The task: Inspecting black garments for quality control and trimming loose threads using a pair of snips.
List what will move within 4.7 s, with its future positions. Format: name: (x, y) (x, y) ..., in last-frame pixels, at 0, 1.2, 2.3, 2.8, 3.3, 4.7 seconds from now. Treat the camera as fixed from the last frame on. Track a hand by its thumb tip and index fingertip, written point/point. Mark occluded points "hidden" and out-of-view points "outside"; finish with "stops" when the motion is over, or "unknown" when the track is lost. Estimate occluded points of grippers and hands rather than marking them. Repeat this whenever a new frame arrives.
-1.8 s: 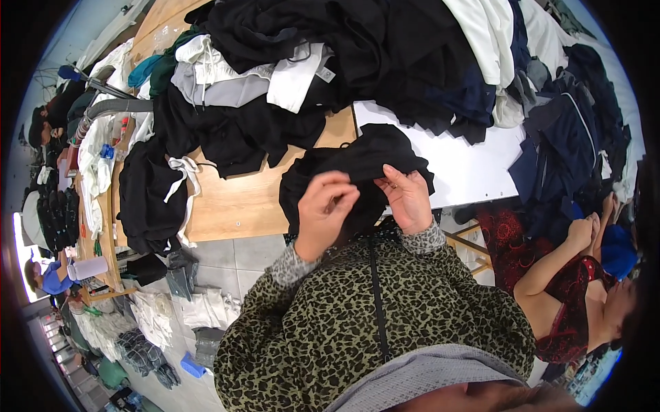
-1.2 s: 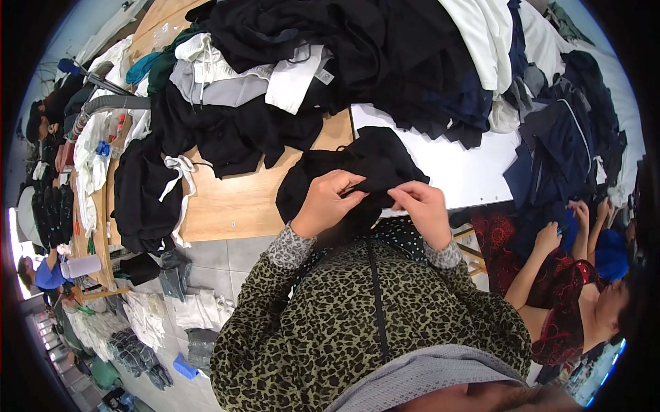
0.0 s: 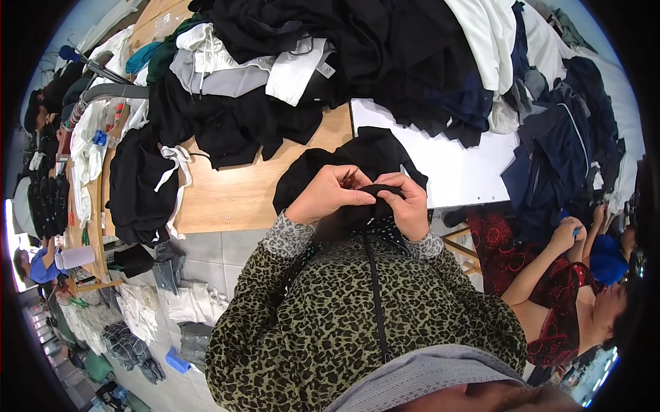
metal thread snips: (348, 179) (356, 186) (361, 187) (362, 189) (356, 188) (347, 188)
left hand: (372, 200)/(369, 190) (376, 199)/(375, 182) (377, 190)/(369, 189) (377, 187)/(370, 191) (374, 199)/(374, 188) (367, 190)/(365, 187)
right hand: (378, 193)/(380, 186) (388, 193)/(393, 188) (380, 197)/(384, 187) (375, 198)/(380, 188) (381, 195)/(384, 186) (390, 199)/(388, 190)

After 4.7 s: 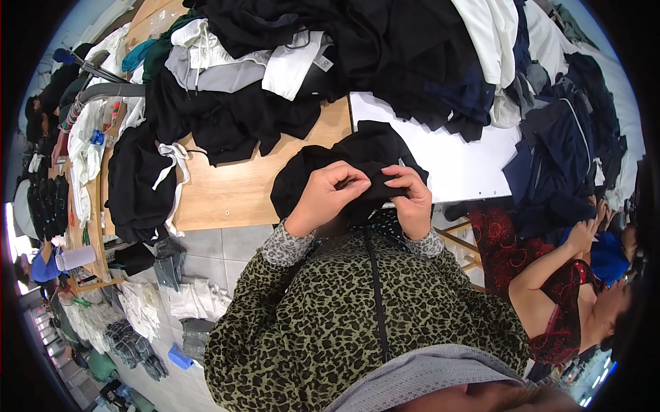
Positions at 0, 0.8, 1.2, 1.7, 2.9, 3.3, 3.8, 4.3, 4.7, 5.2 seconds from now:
black shorts: (361, 160) (358, 163) (357, 161) (358, 162) (350, 205) (339, 200) (319, 193) (317, 182) stops
metal thread snips: (345, 183) (364, 213) (366, 209) (366, 209) (351, 175) (320, 170) hidden hidden hidden hidden
left hand: (366, 186)/(365, 183) (366, 201)/(375, 190) (365, 196)/(372, 188) (364, 194)/(373, 187) (347, 175)/(346, 166) (329, 166)/(312, 167) (276, 176)/(267, 162) (285, 186)/(278, 178) (282, 180)/(275, 173) (276, 179)/(269, 174)
right hand: (390, 194)/(388, 186) (388, 194)/(395, 187) (387, 190)/(392, 185) (385, 192)/(391, 187) (366, 169)/(363, 157) (365, 176)/(368, 165) (394, 152)/(390, 142) (356, 170)/(354, 162) (354, 165)/(353, 157) (348, 170)/(349, 160)

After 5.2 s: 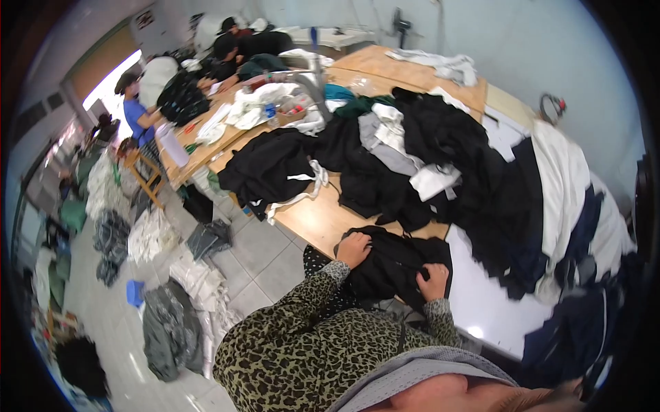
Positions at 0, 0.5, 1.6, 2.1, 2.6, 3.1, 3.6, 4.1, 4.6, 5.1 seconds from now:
black shorts: (394, 266) (392, 264) (390, 266) (403, 241) (407, 242) (398, 258) (403, 247) (394, 247) (399, 266) (411, 249)
left hand: (369, 247)/(369, 239) (363, 247)/(365, 240) (367, 247)/(367, 239) (335, 196)/(340, 186) (393, 202)/(392, 191) (406, 237)/(402, 238) (361, 196)/(356, 202) (367, 194)/(364, 200) (410, 253)/(409, 251) (380, 209)/(381, 217)
right hand: (419, 274)/(425, 267) (415, 273)/(421, 268) (422, 273)/(428, 269) (481, 237)/(484, 228) (451, 233)/(458, 229) (432, 279)/(430, 271) (475, 239)/(481, 241) (451, 255)/(454, 254) (435, 249)/(438, 245) (484, 215)/(464, 227)

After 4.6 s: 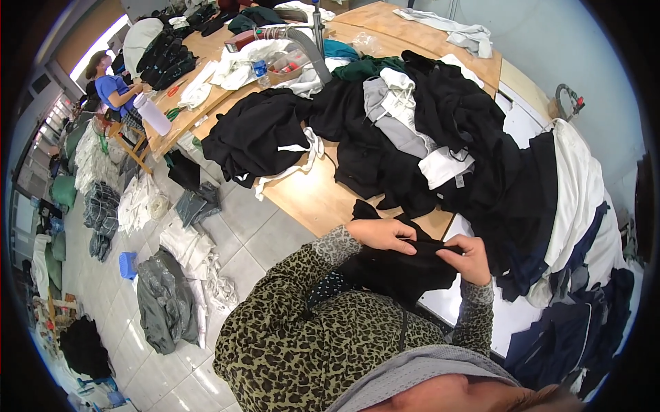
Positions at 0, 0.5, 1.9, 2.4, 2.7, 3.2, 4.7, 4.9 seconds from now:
black shorts: (400, 266) (415, 250) (411, 238) (414, 218) (402, 232) stops
metal thread snips: hidden hidden (348, 162) (374, 238) (384, 271) hidden (386, 274) (387, 272)
left hand: (414, 253)/(411, 248) (385, 202)/(385, 209) (358, 176)/(360, 162) (385, 150)/(387, 137) (389, 281)/(386, 268) (387, 262)/(381, 250) (394, 281)/(398, 272) (398, 279)/(402, 270)
right hand: (441, 253)/(444, 249) (498, 224)/(474, 229) (499, 214)/(466, 225) (464, 186)/(472, 175) (423, 284)/(428, 270) (421, 281)/(434, 265) (412, 273)/(405, 275) (416, 272)/(409, 273)

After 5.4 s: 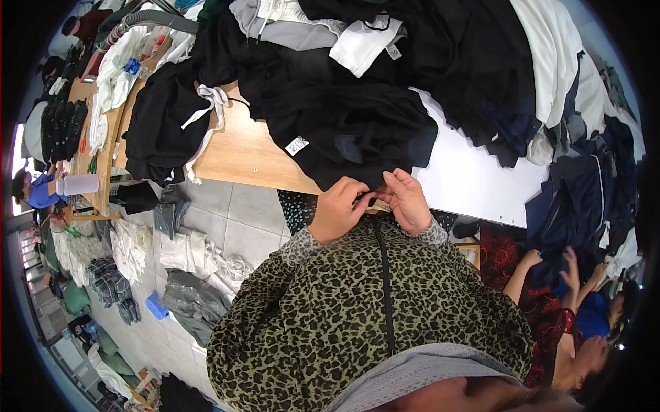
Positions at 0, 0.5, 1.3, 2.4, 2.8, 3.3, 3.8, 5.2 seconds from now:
black shorts: (353, 136) (353, 135) (356, 139) (349, 141) (353, 138) (357, 150) (349, 147) (334, 145)
metal thread snips: (359, 198) (363, 190) (339, 189) hidden hidden hidden (272, 180) hidden
left hand: (367, 195)/(364, 188) (379, 189)/(368, 178) (353, 165)/(355, 171) (328, 178)/(331, 169) (341, 177)/(337, 173) (337, 159)/(332, 173) (254, 140)/(257, 149) (388, 158)/(381, 144)
right hand: (387, 173)/(381, 178) (399, 165)/(393, 170) (396, 161)/(391, 166) (354, 199)/(365, 186) (372, 172)/(368, 162) (389, 161)/(379, 165) (421, 163)/(419, 161) (418, 137)/(415, 118)

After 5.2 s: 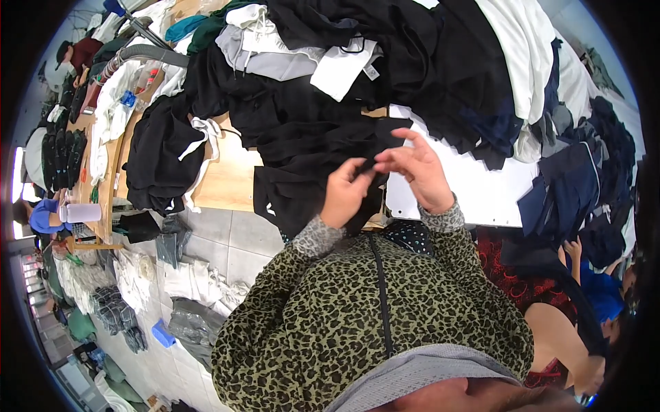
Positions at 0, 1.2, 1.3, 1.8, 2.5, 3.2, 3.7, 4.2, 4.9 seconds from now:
black shorts: (322, 167) (342, 171) (341, 171) (337, 173) (346, 180) (346, 206) (345, 204) (412, 127) (420, 146)
metal thread snips: hidden hidden hidden (251, 148) (242, 162) stops
left hand: (373, 175)/(367, 162) (275, 151)/(275, 149) (272, 150)/(271, 143) (252, 145)/(242, 142) (296, 135)/(278, 151) (346, 213)/(391, 185) (282, 213)/(306, 186) (289, 141)/(280, 138) (249, 66)/(249, 63)
right hand: (399, 151)/(395, 134) (420, 157)/(420, 149) (414, 150)/(413, 144) (375, 156)/(381, 154) (392, 187)/(396, 185) (360, 188)/(344, 191) (408, 247)/(382, 264) (524, 169)/(531, 166) (568, 147)/(558, 139)

